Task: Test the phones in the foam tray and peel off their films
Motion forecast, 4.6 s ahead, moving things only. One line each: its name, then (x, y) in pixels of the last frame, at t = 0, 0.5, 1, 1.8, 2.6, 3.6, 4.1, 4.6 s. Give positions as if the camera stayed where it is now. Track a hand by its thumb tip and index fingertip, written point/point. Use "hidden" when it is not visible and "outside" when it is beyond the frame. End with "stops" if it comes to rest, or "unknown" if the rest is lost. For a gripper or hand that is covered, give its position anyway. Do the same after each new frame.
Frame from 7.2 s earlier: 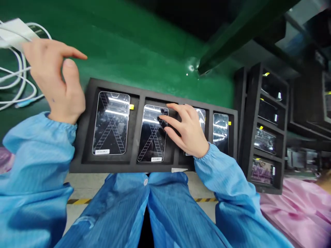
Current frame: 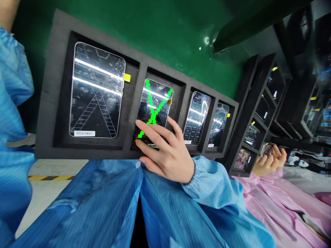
right hand: (140, 158)/(137, 143) (139, 158)/(134, 150) (148, 87)/(138, 82) (85, 60)/(85, 48) (87, 89)/(96, 83) (107, 129)/(107, 116) (111, 147)/(112, 134) (119, 96)/(120, 84)

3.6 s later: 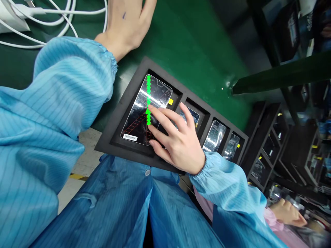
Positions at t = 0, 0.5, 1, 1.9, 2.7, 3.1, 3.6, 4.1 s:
right hand: (151, 140)/(149, 129) (150, 156)/(148, 144) (168, 118)/(166, 107) (158, 113)/(160, 103) (123, 155)/(127, 136) (119, 159)/(122, 141) (193, 155)/(189, 136) (206, 153)/(207, 140)

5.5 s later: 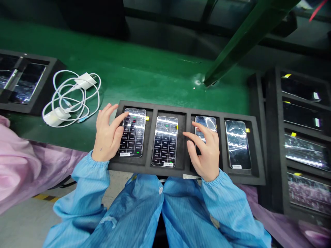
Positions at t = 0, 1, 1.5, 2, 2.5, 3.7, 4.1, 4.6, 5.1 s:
left hand: (122, 127)/(129, 114) (146, 128)/(151, 119) (143, 118)/(146, 121) (140, 121)/(146, 123) (141, 123)/(146, 122) (141, 124)/(145, 126) (139, 131)/(144, 130) (132, 133)/(141, 127) (112, 150)/(128, 136)
right hand: (190, 141)/(184, 134) (180, 135)/(178, 128) (181, 135)/(176, 130) (176, 138)/(173, 130) (178, 139)/(176, 130) (179, 144)/(174, 137) (181, 147)/(175, 138) (183, 145)/(176, 138) (173, 159)/(166, 154)

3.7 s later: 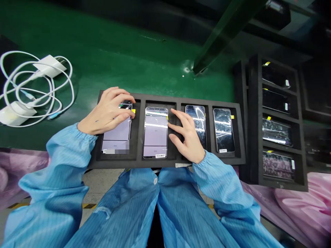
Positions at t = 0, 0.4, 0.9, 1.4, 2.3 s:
left hand: (128, 116)/(133, 118) (126, 123)/(132, 123) (118, 126)/(129, 119) (96, 147)/(115, 131) (117, 150)/(114, 124)
right hand: (170, 134)/(165, 127) (172, 137)/(166, 128) (174, 135)/(166, 128) (165, 150)/(157, 146) (156, 146)/(154, 131)

